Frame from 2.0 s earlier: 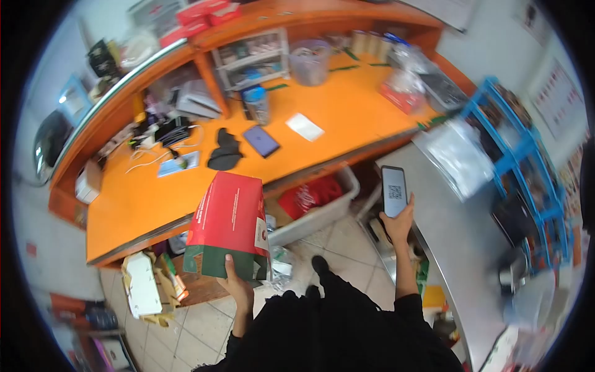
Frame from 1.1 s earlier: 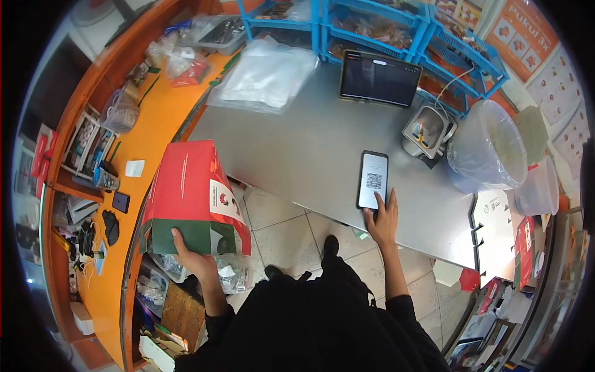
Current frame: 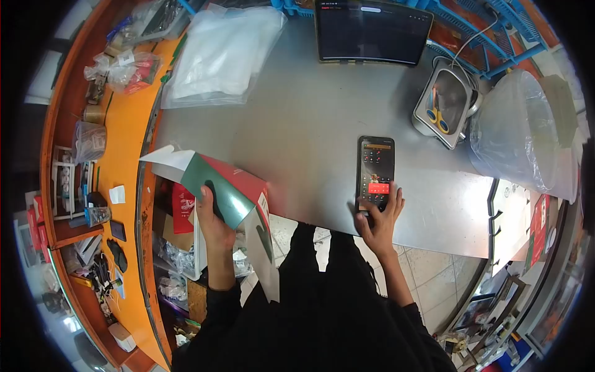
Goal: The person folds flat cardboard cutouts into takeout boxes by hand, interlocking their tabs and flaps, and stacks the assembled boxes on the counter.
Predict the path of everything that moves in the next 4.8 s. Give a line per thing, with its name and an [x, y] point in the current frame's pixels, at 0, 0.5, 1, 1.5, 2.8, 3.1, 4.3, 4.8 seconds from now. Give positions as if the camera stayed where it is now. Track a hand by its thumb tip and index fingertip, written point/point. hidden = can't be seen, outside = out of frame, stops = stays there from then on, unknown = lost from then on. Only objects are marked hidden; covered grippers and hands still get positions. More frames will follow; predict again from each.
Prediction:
red and green takeout box: [228, 197] [242, 190] [248, 194] [256, 198] [275, 154] [253, 147] [254, 232] [386, 324]
left hand: [200, 188]/[210, 170] [226, 179]/[233, 161] [237, 192]/[240, 170] [253, 202]/[251, 185] [214, 189]/[233, 166] [187, 210]/[197, 184] [261, 348]/[261, 353] outside
right hand: [361, 213]/[367, 197] [375, 199]/[380, 186] [385, 198]/[388, 182] [386, 198]/[386, 182] [266, 292]/[247, 270] [225, 303]/[190, 293] outside outside

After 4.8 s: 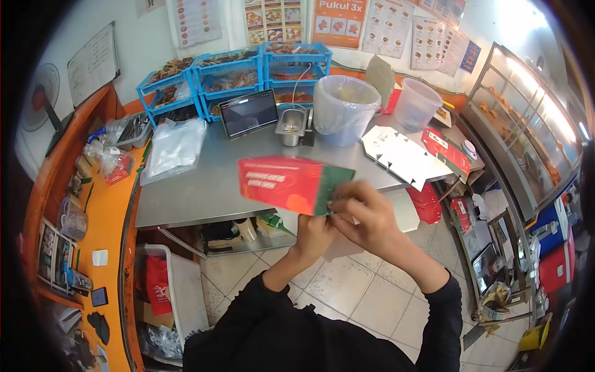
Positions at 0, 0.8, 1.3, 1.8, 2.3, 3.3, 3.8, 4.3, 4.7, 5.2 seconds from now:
red and green takeout box: [297, 191] [343, 255] [315, 178] [321, 162] stops
red and green takeout box: [446, 153] [446, 153] [446, 153] [444, 155] [446, 153] [467, 134] [460, 177] [469, 205] [488, 261] [503, 272]
left hand: [335, 206]/[332, 194] [320, 211]/[327, 208] [320, 174]/[310, 157] [362, 141]/[358, 131] [403, 147]/[403, 142] [458, 150]/[449, 142] [447, 172]/[444, 169] [447, 204]/[441, 205] [489, 255]/[490, 258] [512, 287]/[513, 284]
right hand: [334, 218]/[336, 207] [373, 225]/[365, 214] [425, 171]/[428, 168] [459, 175]/[457, 165] [460, 171]/[457, 164] [504, 141]/[502, 143] [492, 188]/[498, 187] [505, 218]/[504, 214] [503, 279]/[503, 274] [514, 292]/[519, 286]

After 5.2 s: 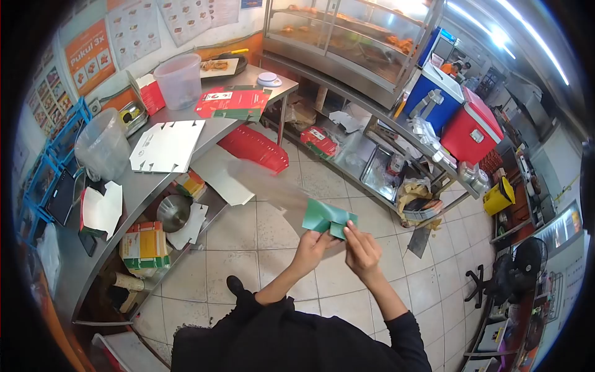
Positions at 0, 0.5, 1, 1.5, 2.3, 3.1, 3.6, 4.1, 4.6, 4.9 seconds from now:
red and green takeout box: [311, 212] [236, 160] [160, 155] [174, 128] [214, 67] [195, 52] [112, 110] [58, 222] [73, 240] [128, 268]
left hand: [333, 233]/[338, 224] [303, 222]/[301, 213] [209, 166]/[209, 152] [184, 188]/[197, 161] [211, 62]/[217, 57] [226, 79]/[226, 71] [152, 107]/[149, 104] [93, 197]/[88, 196] [84, 230]/[77, 215] [126, 269]/[123, 257]
right hand: [348, 236]/[347, 228] [277, 200]/[272, 190] [202, 149]/[200, 146] [219, 104]/[224, 107] [229, 78]/[229, 64] [204, 52]/[200, 48] [145, 104]/[136, 103] [82, 209]/[79, 205] [86, 206]/[75, 172] [154, 237]/[144, 226]

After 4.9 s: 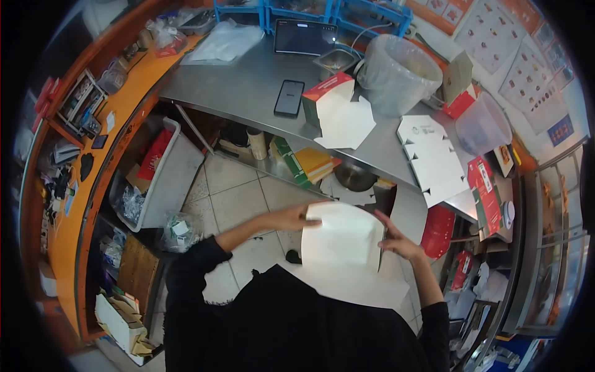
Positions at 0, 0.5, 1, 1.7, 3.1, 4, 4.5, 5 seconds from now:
red and green takeout box: [338, 111] [338, 111] [330, 86] stops
red and green takeout box: [342, 253] [376, 235] [344, 120] stops
red and green takeout box: [485, 195] [485, 195] [485, 195] [485, 195] [483, 195] [520, 185] [463, 224] [413, 259]
left hand: [321, 222]/[326, 199] [360, 228]/[376, 196] [316, 121]/[323, 95] [318, 120]/[323, 91] [456, 172]/[461, 169] [477, 174]/[474, 145] [450, 202]/[452, 201] [403, 229]/[398, 218]
right hand: [379, 247]/[376, 213] [392, 208]/[390, 204] [360, 96]/[362, 90] [323, 137]/[319, 126] [476, 199]/[478, 191] [543, 212]/[542, 212] [472, 278]/[476, 300] [426, 308]/[431, 304]

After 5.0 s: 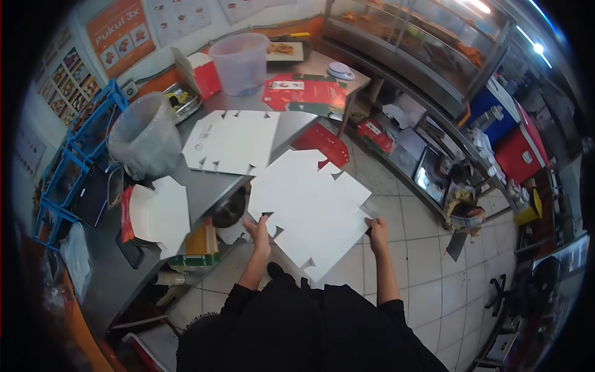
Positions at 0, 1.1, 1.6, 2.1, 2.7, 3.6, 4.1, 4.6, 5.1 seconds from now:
red and green takeout box: [310, 210] [451, 287] [395, 256] [181, 191] [154, 126] [255, 14] [233, 9] [159, 47] [111, 131]
left hand: [267, 216]/[258, 213] [423, 274]/[426, 265] [389, 253]/[390, 240] [294, 196]/[284, 182] [248, 142]/[237, 122] [262, 48]/[262, 47] [254, 45]/[254, 38] [220, 89]/[219, 77] [207, 139]/[203, 130]
right hand: [366, 219]/[365, 212] [436, 277]/[435, 273] [402, 255]/[402, 248] [270, 186]/[261, 185] [234, 121]/[226, 110] [282, 74]/[281, 67] [275, 52]/[270, 46] [223, 93]/[219, 78] [190, 125]/[187, 122]

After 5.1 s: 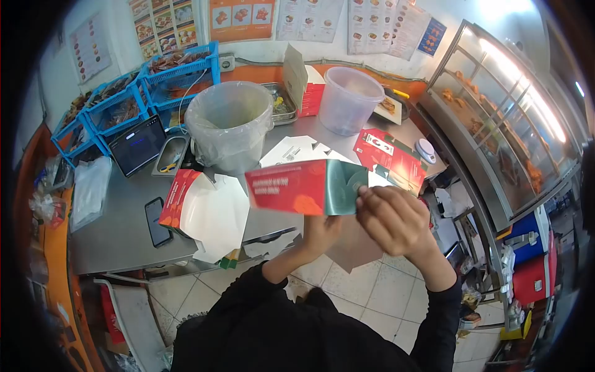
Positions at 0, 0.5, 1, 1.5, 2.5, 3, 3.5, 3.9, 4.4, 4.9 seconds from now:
red and green takeout box: [206, 210] [206, 210] [206, 210] [206, 210] [184, 202] [184, 205] [185, 200] [188, 205] [186, 202] [192, 202]
red and green takeout box: [314, 193] [378, 240] [357, 350] [329, 339] [211, 202] stops
left hand: [345, 206]/[349, 197] [404, 269]/[410, 259] [348, 342]/[345, 319] [308, 332]/[309, 316] [178, 226]/[175, 208] [182, 236]/[177, 211] [188, 233]/[172, 203] [192, 238]/[173, 211] [185, 232]/[170, 208] [193, 232]/[177, 208]
right hand: [365, 205]/[367, 204] [413, 272]/[433, 251] [384, 352]/[380, 328] [356, 321]/[348, 306] [212, 199]/[216, 179] [206, 243]/[201, 238] [207, 238]/[205, 235] [204, 240]/[204, 237] [202, 234]/[196, 217] [201, 235]/[197, 219]

